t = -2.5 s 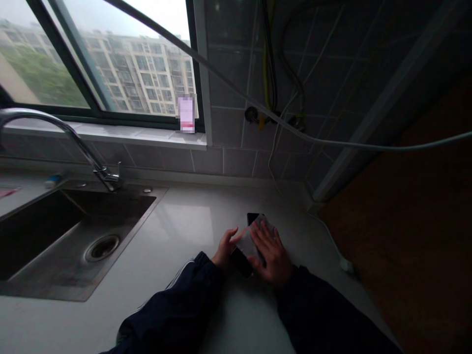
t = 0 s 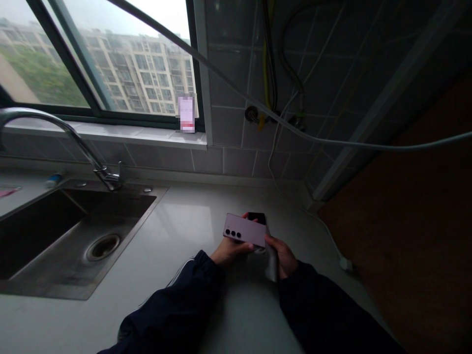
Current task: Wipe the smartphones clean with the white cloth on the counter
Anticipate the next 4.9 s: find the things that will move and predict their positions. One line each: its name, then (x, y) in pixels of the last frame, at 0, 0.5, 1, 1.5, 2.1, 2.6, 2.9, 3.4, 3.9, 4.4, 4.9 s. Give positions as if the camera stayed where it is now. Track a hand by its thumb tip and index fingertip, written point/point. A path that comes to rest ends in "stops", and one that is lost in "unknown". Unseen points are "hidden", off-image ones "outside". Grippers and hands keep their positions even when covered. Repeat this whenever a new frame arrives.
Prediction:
pink smartphone: (245, 230) (237, 221) (247, 241) (245, 237) (242, 232) (253, 253) (250, 247) (255, 253) (255, 253) (254, 250) (250, 243)
white cloth: (268, 258) (272, 242) (253, 250) (250, 243) (255, 249) (250, 243) (250, 242) (254, 241) (254, 239) (253, 237) (254, 246)
left hand: (253, 245)/(247, 214) (231, 220)/(240, 215) (252, 240)/(257, 243) unknown
right hand: (264, 233)/(253, 233) (286, 222)/(274, 223) (260, 279)/(250, 238) (258, 272)/(249, 233) (266, 259)/(251, 244) (262, 283)/(251, 232) (260, 274)/(249, 235) (261, 265)/(251, 236) (256, 274)/(253, 232) (254, 274)/(251, 234) (247, 279)/(249, 234)

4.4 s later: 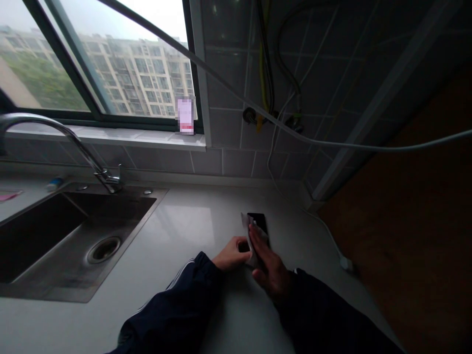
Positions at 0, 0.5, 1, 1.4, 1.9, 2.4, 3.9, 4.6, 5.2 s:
pink smartphone: (254, 251) (249, 243) (248, 242) (243, 233) (242, 232) (237, 227) (255, 260) (247, 241) (247, 240)
left hand: (257, 255)/(258, 250) (252, 243)/(256, 240) (250, 242)/(252, 239) (242, 231)/(249, 232) (240, 229)/(249, 231) (235, 225)/(247, 223) (255, 261)/(260, 258) (249, 241)/(256, 241) (246, 236)/(255, 239)
right hand: (254, 275)/(251, 235) (247, 280)/(249, 235) (246, 276)/(249, 236) (254, 259)/(249, 238) (249, 266)/(251, 235) (251, 276)/(249, 244) (256, 275)/(257, 232) (255, 266)/(249, 238) (247, 273)/(248, 238)

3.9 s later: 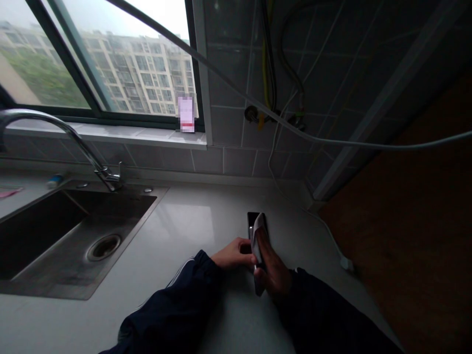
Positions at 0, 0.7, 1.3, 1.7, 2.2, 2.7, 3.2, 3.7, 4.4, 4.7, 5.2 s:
pink smartphone: (256, 259) (247, 239) (247, 239) (246, 235) (235, 224) (239, 226) (253, 250) (253, 249) (253, 247) (256, 252) (256, 253)
white cloth: (257, 234) (257, 236) (256, 241) (254, 242) (251, 242) (252, 241) (260, 234) (256, 233) (259, 231) (262, 235) (262, 234)
left hand: (256, 260)/(260, 256) (249, 239)/(256, 240) (247, 235)/(256, 238) (246, 233)/(254, 235) (228, 215)/(244, 218) (234, 221)/(246, 220) (253, 251)/(257, 247) unknown
right hand: (257, 274)/(258, 231) (255, 264)/(250, 237) (248, 271)/(248, 237) (245, 269)/(248, 237) (252, 263)/(249, 240) (249, 262)/(249, 234) (254, 277)/(252, 232) (253, 273)/(249, 236) (250, 270)/(252, 235) (254, 276)/(253, 234) (251, 279)/(254, 233)

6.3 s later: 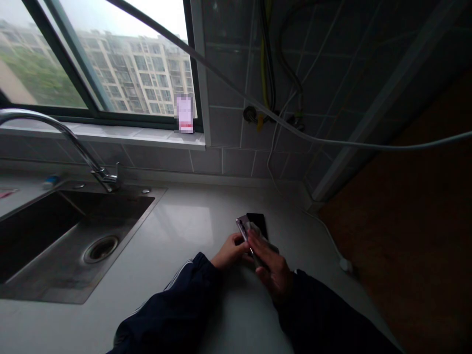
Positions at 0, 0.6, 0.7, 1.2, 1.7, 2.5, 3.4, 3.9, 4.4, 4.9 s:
pink smartphone: (249, 244) (245, 235) (242, 231) (238, 228) (242, 232) (247, 239) (246, 239) (253, 251) (256, 261) (232, 225)
white cloth: (255, 236) (257, 244) (254, 240) (255, 249) (253, 237) (257, 237) (256, 235) (254, 233) (254, 231) (251, 240)
left hand: (251, 244)/(256, 240) (244, 235)/(253, 238) (244, 236)/(254, 239) (237, 227)/(249, 224) (243, 234)/(252, 235) (247, 240)/(256, 239) (250, 243)/(257, 241) (254, 258)/(258, 250) (256, 261)/(258, 253) (225, 218)/(238, 220)
right hand: (256, 275)/(249, 238) (253, 287)/(245, 241) (255, 292)/(245, 243) (262, 261)/(252, 240) (254, 270)/(246, 239) (255, 267)/(248, 239) (255, 271)/(248, 239) (255, 273)/(250, 237) (254, 271)/(251, 238) (259, 254)/(248, 244)

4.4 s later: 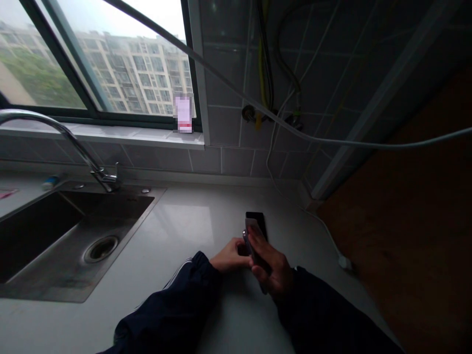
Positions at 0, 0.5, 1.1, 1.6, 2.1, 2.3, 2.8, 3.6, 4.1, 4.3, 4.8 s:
pink smartphone: (255, 260) (232, 224) (230, 222) (237, 223) (242, 234) (245, 245) (245, 240) (245, 246) (227, 226) (223, 226) (228, 229)
white cloth: (253, 229) (250, 238) (249, 255) (265, 244) (247, 243) (258, 230) (249, 238) (255, 233) (269, 245) (269, 245) (271, 251)
left hand: (255, 259)/(257, 251) (224, 216)/(237, 219) (219, 209)/(232, 211) (223, 212)/(238, 209) (225, 216)/(247, 220) (231, 218)/(254, 225) (227, 219)/(250, 226) (227, 218)/(250, 223) (225, 213)/(220, 208) (226, 217)/(210, 208) (237, 233)/(221, 207)
right hand: (253, 269)/(250, 236) (258, 253)/(247, 242) (258, 251)/(249, 247) (274, 229)/(269, 223) (241, 288)/(231, 257) (248, 261)/(243, 237) (244, 273)/(235, 255) (255, 256)/(246, 249) (271, 229)/(267, 226) stops

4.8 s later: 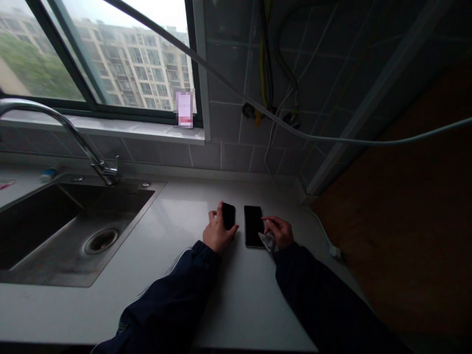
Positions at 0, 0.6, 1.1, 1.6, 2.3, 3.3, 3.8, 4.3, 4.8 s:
black smartphone: (254, 226) (254, 226) (254, 226) (256, 225) (257, 223) (250, 232) (251, 232) stops
white cloth: (268, 241) (269, 241) (277, 246) (276, 253) (274, 253) (279, 235) (251, 219) (253, 218) (255, 215)
left hand: (236, 224)/(220, 200) (238, 227)/(226, 209) (246, 209)/(246, 208) (247, 210)/(251, 215) (243, 215)/(244, 210) (241, 219)/(255, 220) (238, 217)/(254, 221) (243, 220)/(258, 224) (244, 222)/(255, 222)
right hand: (267, 219)/(262, 219) (266, 218)/(262, 219) (272, 216)/(265, 220) (264, 222)/(265, 231) (261, 225)/(268, 232) (270, 214)/(269, 217) (257, 220)/(252, 218) (253, 228)/(250, 211) (254, 226)/(250, 212)

